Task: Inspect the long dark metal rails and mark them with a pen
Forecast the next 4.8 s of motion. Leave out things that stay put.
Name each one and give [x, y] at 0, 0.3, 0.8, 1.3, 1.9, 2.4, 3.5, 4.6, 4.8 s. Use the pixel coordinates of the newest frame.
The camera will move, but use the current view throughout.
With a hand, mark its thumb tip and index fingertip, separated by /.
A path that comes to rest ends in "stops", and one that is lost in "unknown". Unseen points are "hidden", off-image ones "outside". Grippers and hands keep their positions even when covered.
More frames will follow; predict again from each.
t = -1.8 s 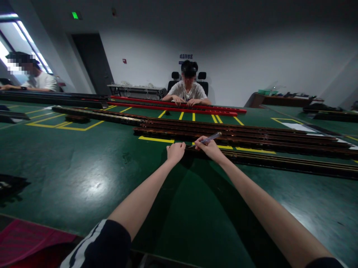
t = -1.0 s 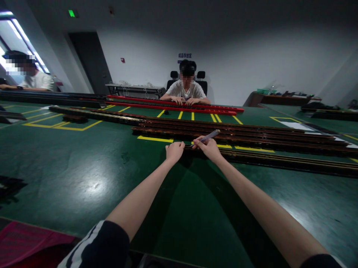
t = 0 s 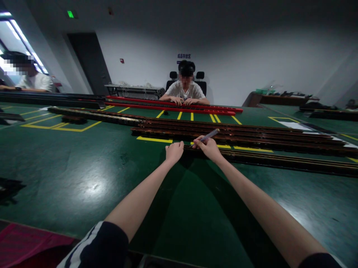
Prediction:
grey marker pen: [208, 136] [209, 136] [211, 136] [211, 136] [211, 136] [211, 135] [214, 135] stops
left hand: [182, 142]/[184, 151] [186, 142]/[185, 152] [185, 142]/[185, 152] [180, 142]/[181, 152] [181, 142]/[182, 152] [181, 142]/[182, 152] [181, 141]/[181, 146] [190, 150]/[192, 146] [190, 150]/[192, 146]
right hand: [193, 140]/[194, 144] [194, 139]/[195, 143] [196, 139]/[197, 143] [196, 140]/[197, 144] [196, 140]/[198, 144] [197, 140]/[198, 144] [200, 139]/[201, 143] stops

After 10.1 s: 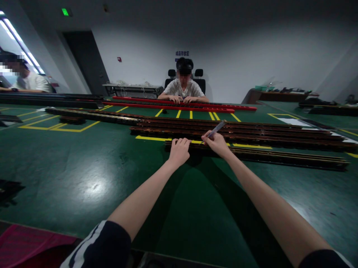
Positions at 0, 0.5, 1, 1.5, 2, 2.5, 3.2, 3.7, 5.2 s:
bundle of long dark metal rails: [247, 154] [247, 154] [247, 155] [246, 155] [246, 155] [245, 154] [240, 153] stops
left hand: [185, 148]/[191, 143] [185, 148]/[192, 143] [193, 150]/[192, 142] [192, 149]/[192, 144] [193, 149]/[192, 144] [191, 149]/[190, 144] [187, 147]/[192, 143] [185, 148]/[191, 143] [193, 150]/[191, 142]

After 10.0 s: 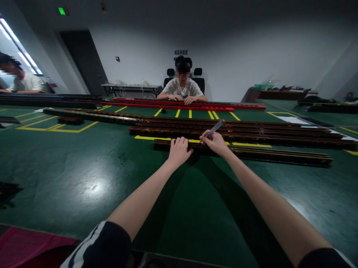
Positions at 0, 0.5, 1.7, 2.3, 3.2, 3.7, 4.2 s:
bundle of long dark metal rails: [234, 152] [232, 151] [227, 150] stops
left hand: [191, 148]/[189, 143] [190, 147]/[188, 143] [184, 147]/[190, 142] [188, 147]/[190, 141] [193, 148]/[190, 142] stops

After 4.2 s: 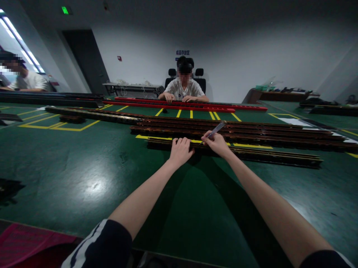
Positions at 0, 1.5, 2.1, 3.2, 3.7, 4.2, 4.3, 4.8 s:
bundle of long dark metal rails: [228, 151] [224, 151] [220, 150] stops

